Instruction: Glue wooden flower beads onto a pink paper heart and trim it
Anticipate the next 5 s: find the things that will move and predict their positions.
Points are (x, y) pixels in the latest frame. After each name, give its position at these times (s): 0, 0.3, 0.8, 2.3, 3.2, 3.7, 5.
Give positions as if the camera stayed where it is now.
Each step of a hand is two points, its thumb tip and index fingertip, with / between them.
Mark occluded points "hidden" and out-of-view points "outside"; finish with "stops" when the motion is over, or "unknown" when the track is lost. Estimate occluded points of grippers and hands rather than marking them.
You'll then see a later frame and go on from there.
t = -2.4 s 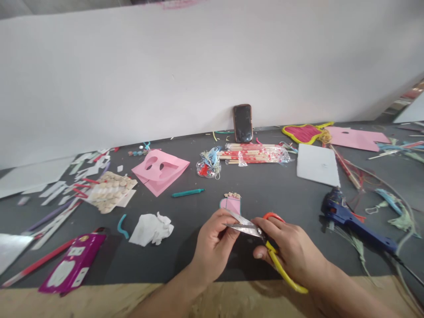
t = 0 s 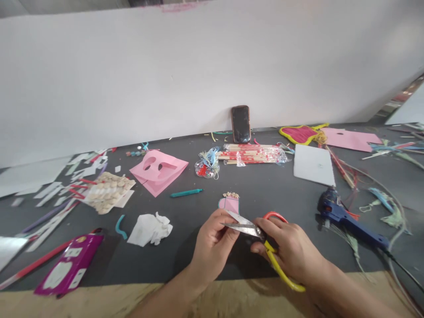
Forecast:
right hand: (252, 243)/(253, 226) (249, 250)/(251, 221) (248, 258)/(249, 221) (251, 250)/(250, 225) (248, 258)/(251, 222) (248, 257)/(249, 222) (248, 263)/(251, 227)

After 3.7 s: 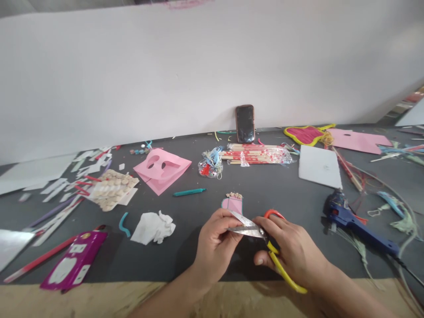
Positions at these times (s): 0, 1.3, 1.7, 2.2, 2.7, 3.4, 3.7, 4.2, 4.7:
right hand: (252, 259)/(252, 224) (252, 265)/(254, 229) (255, 252)/(259, 240) (250, 260)/(255, 226) (252, 258)/(254, 232) (252, 252)/(257, 229) (250, 272)/(254, 226) (254, 253)/(256, 233) (252, 252)/(256, 230)

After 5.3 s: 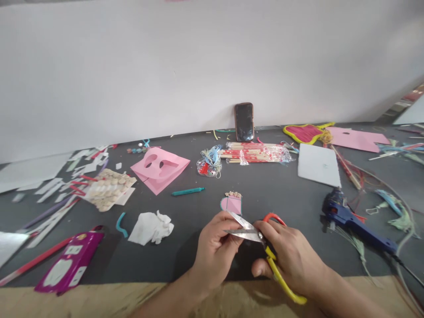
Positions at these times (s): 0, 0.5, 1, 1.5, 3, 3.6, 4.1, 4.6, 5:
right hand: (249, 269)/(254, 235) (252, 251)/(259, 240) (248, 270)/(252, 228) (251, 265)/(256, 239) (253, 251)/(258, 239) (250, 272)/(252, 221) (250, 267)/(252, 229) (251, 254)/(254, 230) (250, 274)/(248, 216)

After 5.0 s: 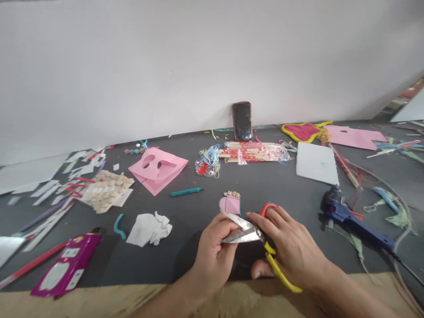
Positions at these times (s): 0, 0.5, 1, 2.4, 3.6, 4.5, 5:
right hand: (248, 274)/(247, 216) (248, 268)/(246, 222) (252, 248)/(252, 228) (251, 248)/(253, 234) (249, 248)/(252, 233) (248, 251)/(251, 229) (250, 246)/(255, 235)

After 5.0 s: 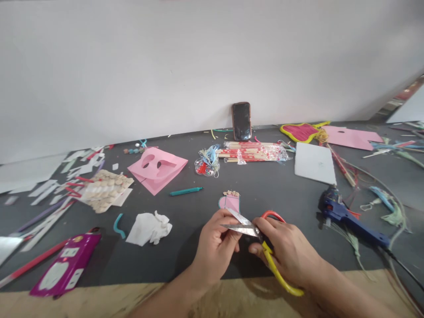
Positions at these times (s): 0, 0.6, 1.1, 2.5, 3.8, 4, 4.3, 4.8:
scissors with red and yellow handles: (264, 238) (263, 236) (262, 235) (259, 229) (275, 206) (293, 192) (326, 225) (326, 228)
left hand: (242, 225)/(246, 236) (241, 230)/(245, 237) (242, 223)/(245, 232) (241, 219)/(241, 225) (245, 231)/(248, 234) (248, 234)/(248, 232) (240, 208)/(244, 201) (251, 167)/(252, 168)
right hand: (250, 244)/(255, 234) (247, 274)/(246, 218) (248, 245)/(246, 212) (244, 244)/(244, 216) (264, 206)/(261, 195) (279, 193)/(274, 185) (314, 219)/(292, 212) (320, 222)/(297, 216)

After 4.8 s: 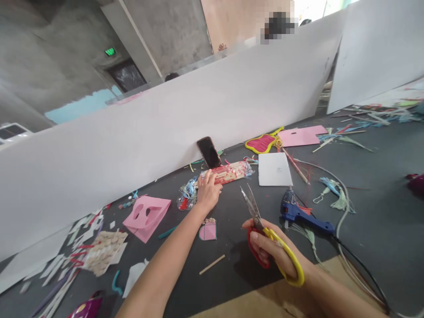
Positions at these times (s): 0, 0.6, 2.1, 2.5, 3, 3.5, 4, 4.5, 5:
scissors with red and yellow handles: (262, 232) (262, 231) (227, 234) (228, 240) (225, 241) (224, 243) (227, 250) (224, 244) (224, 245)
left hand: (220, 189)/(222, 189) (227, 203)/(227, 206) (192, 233)/(199, 233) (196, 238)/(202, 239) (195, 237)/(201, 244) (197, 237)/(201, 245) stops
right hand: (251, 230)/(246, 227) (249, 231)/(244, 226) (221, 245)/(217, 223) (220, 250)/(218, 228) (214, 259)/(215, 232) (212, 265)/(215, 234) (215, 255)/(221, 242) (210, 261)/(217, 236) (210, 270)/(216, 237)

